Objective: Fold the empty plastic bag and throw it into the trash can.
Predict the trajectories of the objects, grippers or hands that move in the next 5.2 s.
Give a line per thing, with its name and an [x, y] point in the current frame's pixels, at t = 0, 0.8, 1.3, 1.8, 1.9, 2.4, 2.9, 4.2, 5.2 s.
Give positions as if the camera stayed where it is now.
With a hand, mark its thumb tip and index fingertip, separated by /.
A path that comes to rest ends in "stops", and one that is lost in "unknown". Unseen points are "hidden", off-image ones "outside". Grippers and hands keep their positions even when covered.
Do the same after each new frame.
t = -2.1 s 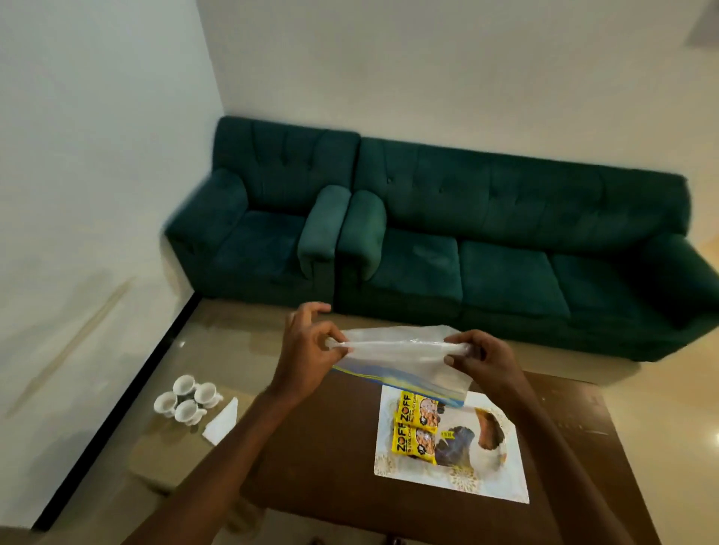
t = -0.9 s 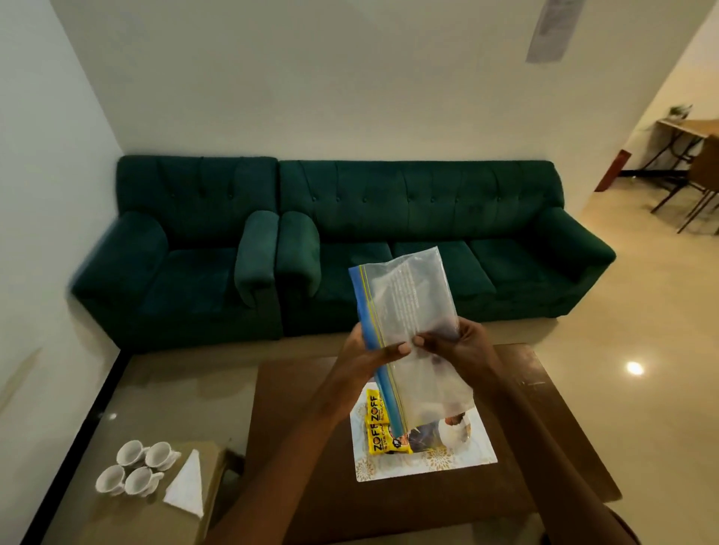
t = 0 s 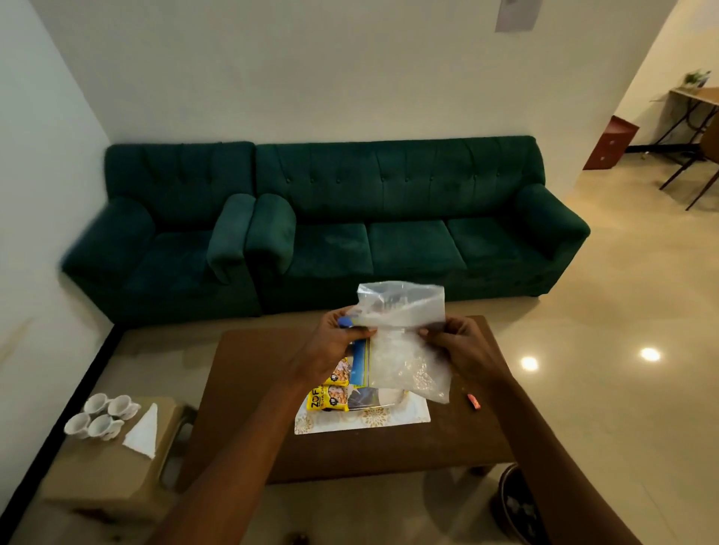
clear zip bag with blue seal: [399, 337] [388, 317] [392, 321] [392, 338] [395, 345] [394, 344] [392, 346] [578, 495] [538, 510]
left hand: [370, 331]/[377, 320] [328, 315]/[375, 332] [384, 325]/[387, 324] [378, 343]/[379, 326] [386, 348]/[386, 328] [356, 303]/[371, 322] [376, 344]/[376, 339] [621, 490]/[618, 498] [506, 510]/[506, 517]
right hand: [423, 333]/[415, 326] [428, 322]/[413, 314] [419, 346]/[399, 337] [405, 326]/[411, 318] [394, 330]/[402, 322] [394, 330]/[405, 323] [399, 337]/[402, 329] [619, 499]/[609, 493] [560, 531]/[554, 534]

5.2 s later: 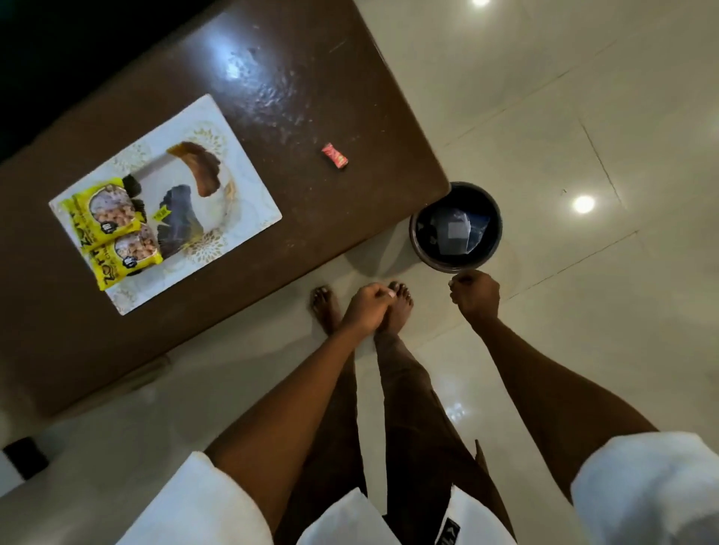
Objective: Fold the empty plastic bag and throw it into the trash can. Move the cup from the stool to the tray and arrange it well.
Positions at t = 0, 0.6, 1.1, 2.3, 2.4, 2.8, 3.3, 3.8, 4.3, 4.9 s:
white cup: outside outside outside outside outside outside outside outside outside [77, 234]
white cup: outside outside outside outside outside outside outside outside outside [115, 223]
left hand: [388, 301]/[391, 304] [183, 423]/[188, 427] outside outside outside outside outside outside outside [74, 249]/[95, 263]
right hand: [458, 288]/[452, 290] [251, 361]/[249, 360] [76, 465]/[76, 472] outside outside outside outside outside outside [115, 237]/[129, 251]

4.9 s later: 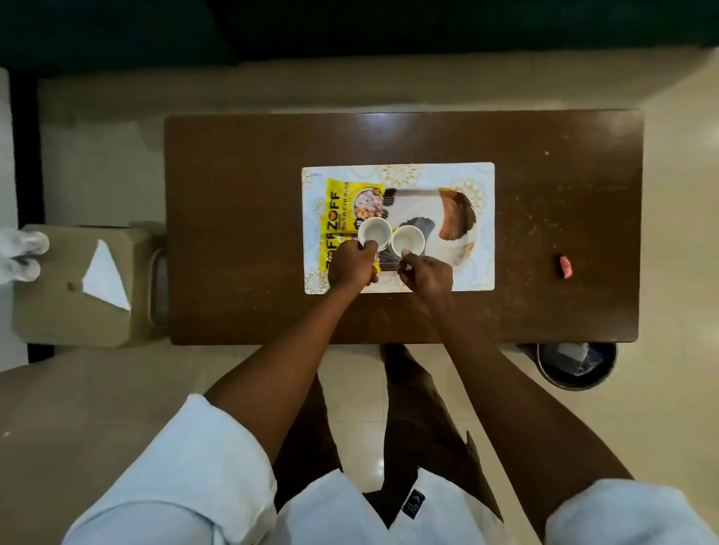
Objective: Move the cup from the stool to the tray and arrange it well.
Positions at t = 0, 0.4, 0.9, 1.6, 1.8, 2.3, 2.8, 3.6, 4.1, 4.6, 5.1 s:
white cup: [374, 234] [402, 223] [397, 206] stops
white cup: [408, 242] [432, 232] [428, 209] [426, 203] stops
left hand: [372, 247]/[375, 265] [401, 233]/[400, 252] [395, 216]/[395, 232] [393, 214]/[394, 228] [392, 216]/[394, 228] [380, 211]/[379, 232] [296, 322]/[304, 322] outside outside outside/[27, 285] [8, 270]/[37, 277]
right hand: [403, 253]/[400, 268] [432, 241]/[428, 254] [423, 219]/[425, 233] [422, 215]/[426, 224] [422, 214]/[425, 224] [433, 216]/[432, 231] [324, 278]/[326, 296] outside outside outside/[13, 241] [4, 243]/[20, 248]

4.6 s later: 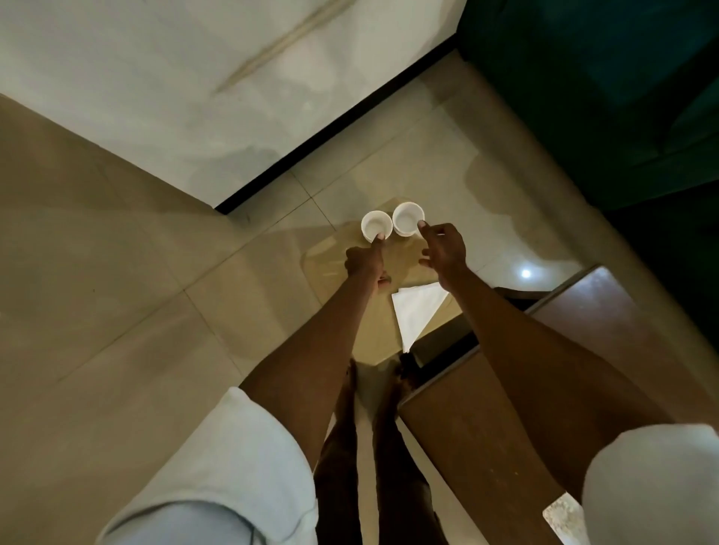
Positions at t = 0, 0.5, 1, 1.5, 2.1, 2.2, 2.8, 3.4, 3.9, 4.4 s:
white cup: [376, 226] [376, 226] [380, 220] [477, 286] outside outside outside outside outside outside
white cup: [409, 218] [408, 218] [413, 218] [539, 308] outside outside outside outside outside outside
left hand: [386, 235]/[373, 255] [381, 235]/[380, 251] [388, 234]/[390, 248] [495, 323]/[498, 339] outside outside outside outside outside outside
right hand: [419, 223]/[427, 236] [411, 222]/[415, 238] [414, 231]/[418, 244] [557, 343]/[530, 354] outside outside outside outside outside outside

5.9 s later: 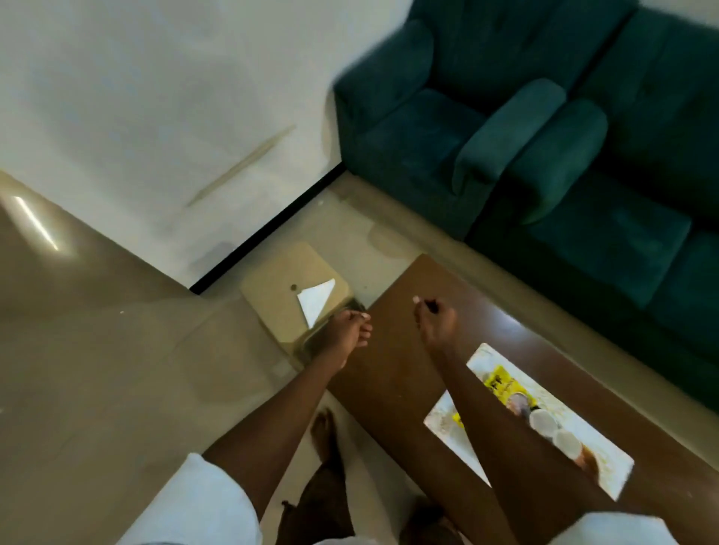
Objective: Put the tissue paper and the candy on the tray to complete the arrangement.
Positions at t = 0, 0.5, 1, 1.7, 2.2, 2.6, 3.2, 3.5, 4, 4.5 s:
white triangular folded tissue: [315, 300] [315, 300] [316, 297] [327, 287] [439, 329] [568, 437] [623, 544] [622, 524] [582, 481] [574, 476]
left hand: [361, 319]/[366, 320] [289, 289]/[293, 291] [306, 303]/[301, 301] [321, 290]/[312, 301] [439, 339]/[441, 337] [566, 448]/[559, 433] outside/[610, 530] [619, 524]/[610, 515] [561, 491]/[564, 486] [560, 485]/[565, 484]
right hand: [414, 298]/[414, 310] [323, 263]/[330, 272] [320, 294]/[330, 298] [330, 289]/[335, 290] [454, 337]/[456, 340] [588, 451]/[586, 451] outside outside/[629, 538] [593, 495]/[593, 493] [581, 488]/[587, 490]

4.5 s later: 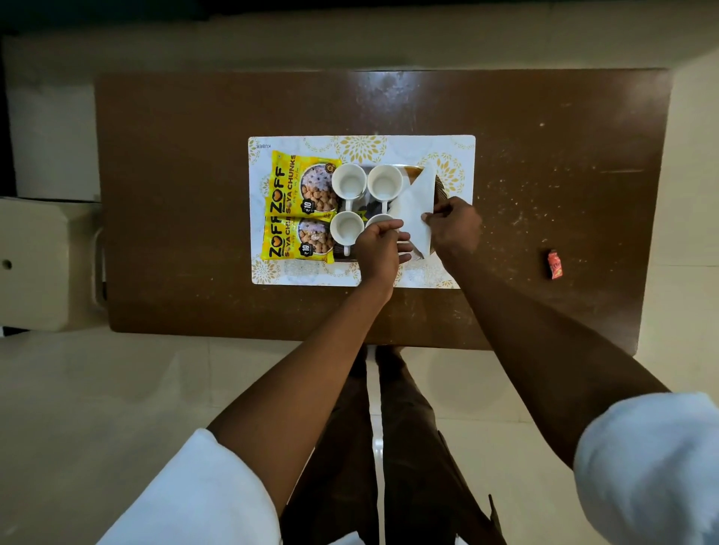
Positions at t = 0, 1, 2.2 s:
small red wrapped candy: [554, 264] [554, 264] [467, 234]
left hand: [392, 235]/[400, 229] [512, 265]/[514, 258] [472, 246]/[466, 237]
right hand: [426, 216]/[435, 211] [565, 283]/[570, 282] [479, 247]/[477, 235]

